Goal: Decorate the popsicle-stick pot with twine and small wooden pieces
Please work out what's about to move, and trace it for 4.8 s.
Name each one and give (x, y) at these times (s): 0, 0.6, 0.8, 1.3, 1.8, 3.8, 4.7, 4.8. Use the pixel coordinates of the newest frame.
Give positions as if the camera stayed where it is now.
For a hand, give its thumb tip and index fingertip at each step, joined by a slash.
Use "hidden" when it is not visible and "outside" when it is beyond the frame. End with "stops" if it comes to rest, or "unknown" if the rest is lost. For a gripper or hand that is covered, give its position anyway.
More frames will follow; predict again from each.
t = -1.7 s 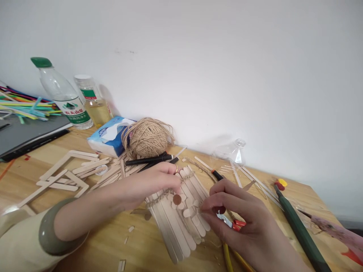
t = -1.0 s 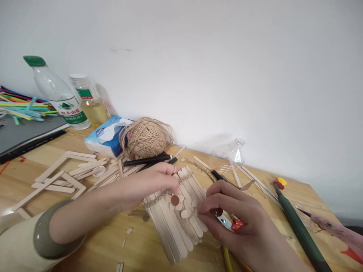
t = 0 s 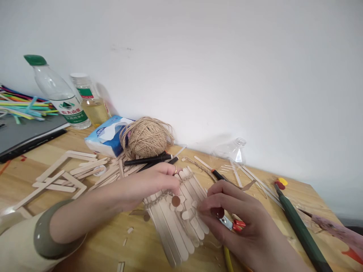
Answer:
popsicle-stick pot: (178, 216) (178, 216) (178, 215) (178, 215) (178, 215) (192, 196) (185, 165) (190, 167)
left hand: (180, 192)/(184, 188) (179, 193)/(188, 187) (179, 192)/(188, 187) (180, 193)/(190, 188) (180, 193)/(180, 195) (196, 198)/(198, 202) (197, 184)/(199, 178) (198, 186)/(205, 174)
right hand: (205, 211)/(201, 222) (206, 211)/(203, 222) (204, 216)/(203, 227) (201, 217)/(197, 229) (201, 216)/(197, 228) (199, 197)/(189, 193) (213, 211)/(188, 217) (207, 230)/(190, 236)

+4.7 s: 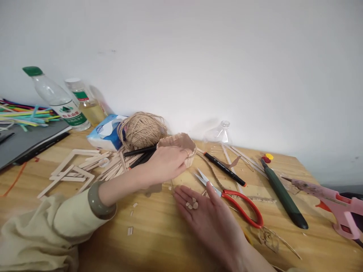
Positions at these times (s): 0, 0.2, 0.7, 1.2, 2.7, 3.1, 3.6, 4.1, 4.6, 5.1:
small wooden piece: hidden hidden hidden hidden (176, 208) (179, 217) stops
left hand: (187, 161)/(190, 158) (188, 162)/(194, 153) (170, 192)/(171, 193) (169, 187)/(169, 189) (174, 207)/(178, 208) (175, 199)/(181, 201) (222, 238)/(227, 241) (210, 231)/(216, 242) (210, 231)/(215, 240) (213, 245)/(215, 244)
right hand: (203, 182)/(181, 187) (197, 195)/(184, 201) (207, 191)/(193, 193) (210, 203)/(187, 198) (225, 229)/(219, 206) (242, 233)/(234, 229) (219, 235)/(217, 261) (215, 231)/(222, 263) (214, 231)/(216, 262) (212, 239)/(212, 271)

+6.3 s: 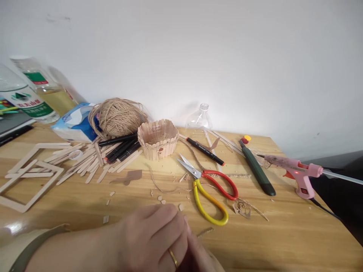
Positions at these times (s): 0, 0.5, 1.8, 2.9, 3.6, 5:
red and yellow scissors: (197, 175) (197, 175) (261, 171) (214, 161) (212, 158) (199, 178)
small wooden piece: (181, 207) (181, 207) hidden (185, 169) (188, 174) (177, 152)

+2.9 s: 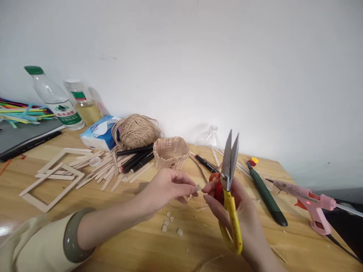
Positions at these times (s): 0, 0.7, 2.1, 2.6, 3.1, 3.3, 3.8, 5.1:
red and yellow scissors: (226, 183) (224, 180) (211, 198) (209, 198) (208, 198) (207, 199) (208, 201) (205, 199)
small wooden piece: (198, 187) (200, 193) (193, 171) (194, 177) (194, 179) (194, 179) (193, 180) (192, 183)
left hand: (200, 189)/(199, 192) (202, 194)/(200, 196) (195, 174)/(192, 176) (194, 178)/(193, 181) (195, 181)/(194, 183) (195, 182)/(194, 184) (194, 183)/(195, 184) (197, 187)/(194, 188)
right hand: (203, 191)/(213, 185) (201, 190)/(209, 182) (212, 221)/(203, 193) unknown

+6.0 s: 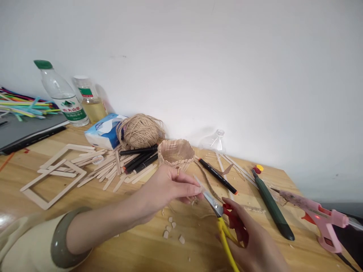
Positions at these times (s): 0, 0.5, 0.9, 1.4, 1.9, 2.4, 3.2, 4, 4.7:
red and yellow scissors: (219, 210) (208, 203) (208, 203) (208, 203) (208, 203) (208, 203) (208, 203) (214, 213) hidden
small wooden piece: (201, 191) (203, 201) (208, 206) (204, 209) (203, 209) (205, 207) (200, 222) (201, 212) (202, 200)
left hand: (204, 190)/(205, 192) (205, 201)/(205, 203) (207, 207)/(210, 209) (206, 207)/(203, 211) (203, 207)/(202, 218) (204, 202)/(203, 214) (170, 207)/(173, 209) (186, 235)/(190, 244) (206, 201)/(201, 197)
right hand: (218, 224)/(220, 201) (224, 214)/(218, 206) (208, 208)/(209, 215) (202, 212)/(204, 216) (198, 216)/(203, 218) (203, 208)/(203, 213) (206, 221)/(196, 223) (229, 235)/(227, 215) unknown

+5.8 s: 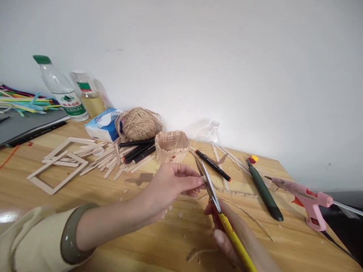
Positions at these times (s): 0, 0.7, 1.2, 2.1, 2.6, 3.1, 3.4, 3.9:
red and yellow scissors: (216, 204) (215, 204) (214, 203) (212, 204) (211, 205) (209, 204) (208, 203) (235, 196)
small wooden piece: (204, 179) (201, 177) (197, 174) (201, 180) (199, 182) (199, 184) (199, 184) (181, 193)
left hand: (208, 180)/(203, 182) (204, 178)/(201, 182) (201, 173)/(199, 182) (203, 180)/(204, 184) (202, 182)/(203, 185) (202, 185)/(203, 190) (202, 185)/(202, 190) (181, 193)/(180, 201)
right hand: (204, 232)/(203, 213) (205, 232)/(198, 218) (212, 230)/(207, 224) (215, 233)/(208, 228) (203, 228)/(210, 232) unknown

